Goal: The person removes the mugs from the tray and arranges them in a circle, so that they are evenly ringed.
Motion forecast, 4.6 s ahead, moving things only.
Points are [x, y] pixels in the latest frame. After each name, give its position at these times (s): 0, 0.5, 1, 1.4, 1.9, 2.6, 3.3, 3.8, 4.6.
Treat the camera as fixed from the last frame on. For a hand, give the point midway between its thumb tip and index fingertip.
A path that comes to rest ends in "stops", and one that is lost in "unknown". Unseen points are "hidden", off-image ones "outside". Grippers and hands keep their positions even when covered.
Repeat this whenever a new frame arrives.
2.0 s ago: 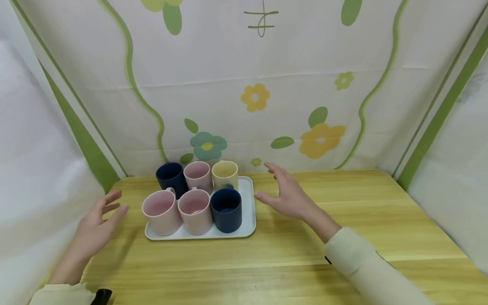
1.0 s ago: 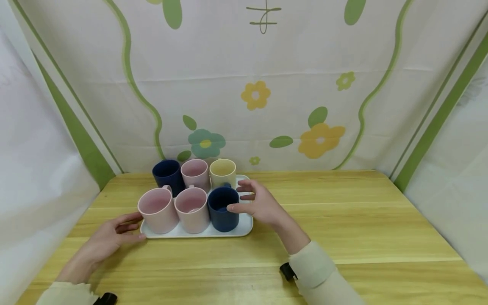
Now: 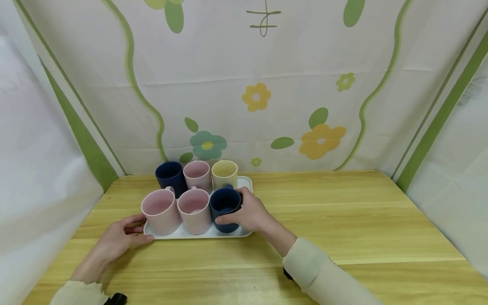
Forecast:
dark blue mug: [226, 210] [227, 211] [235, 200] [255, 186] [287, 178] [308, 174] stops
right hand: [224, 208] [224, 207] [232, 195] [253, 182] [285, 173] [308, 169] [309, 169] [313, 168] [313, 151]

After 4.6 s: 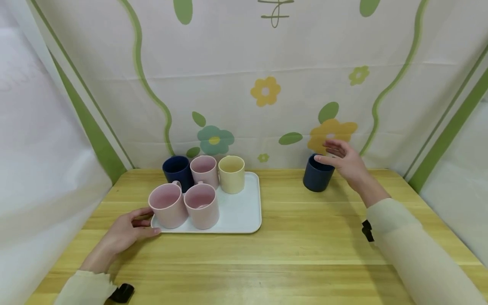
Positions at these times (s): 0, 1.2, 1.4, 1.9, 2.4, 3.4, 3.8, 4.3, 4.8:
pink mug: [202, 206] [202, 206] [202, 206] [202, 207] [201, 206] [227, 196] [248, 192] [276, 184] [291, 183]
right hand: [323, 148] [213, 193] [209, 197] [201, 200] [196, 201] [222, 191] [245, 187] [274, 179] [290, 177]

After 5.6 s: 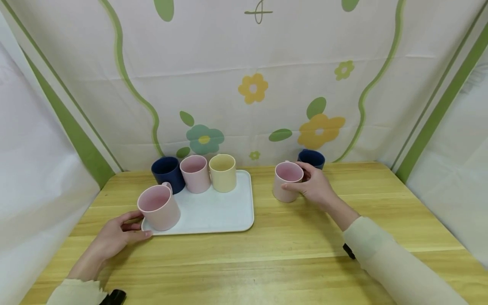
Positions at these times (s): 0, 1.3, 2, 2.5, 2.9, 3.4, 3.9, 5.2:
right hand: [289, 174] [294, 169] [264, 166] [214, 178] [178, 189] [163, 195] [155, 200] [154, 206]

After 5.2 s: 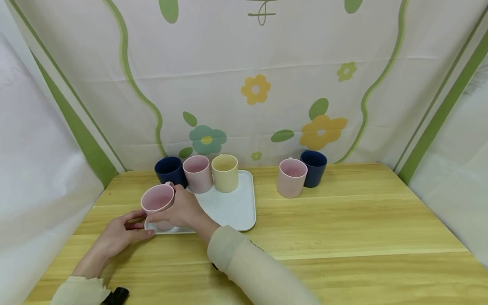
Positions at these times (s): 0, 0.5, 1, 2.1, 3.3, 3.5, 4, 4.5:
pink mug: [160, 207] [160, 206] [163, 206] [198, 193] [256, 189] [266, 190] [289, 192] [316, 192]
right hand: [156, 205] [156, 202] [155, 201] [192, 192] [254, 184] [264, 185] [289, 185] [318, 185]

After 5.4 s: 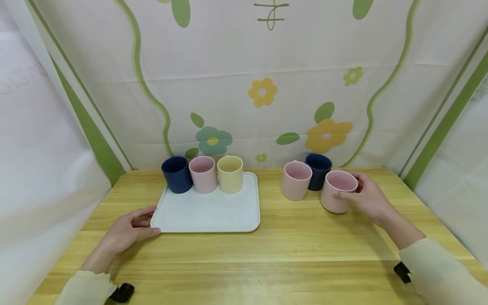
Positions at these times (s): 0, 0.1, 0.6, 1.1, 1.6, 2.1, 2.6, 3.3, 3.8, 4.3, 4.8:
right hand: [342, 184] [342, 184] [344, 181] [344, 180] [343, 178] [348, 156] [293, 148] [251, 156] [236, 165] [229, 169] [227, 171]

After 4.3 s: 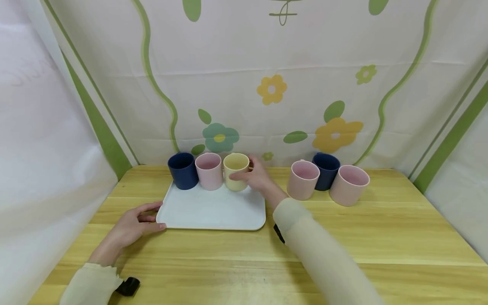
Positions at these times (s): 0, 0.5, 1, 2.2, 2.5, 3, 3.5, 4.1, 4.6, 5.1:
pale yellow mug: [236, 172] [237, 174] [236, 174] [245, 173] [248, 173] [265, 191] [294, 200] [306, 204] stops
right hand: [235, 167] [233, 169] [232, 169] [241, 168] [246, 168] [265, 185] [295, 195] [307, 202] [312, 200] [314, 198]

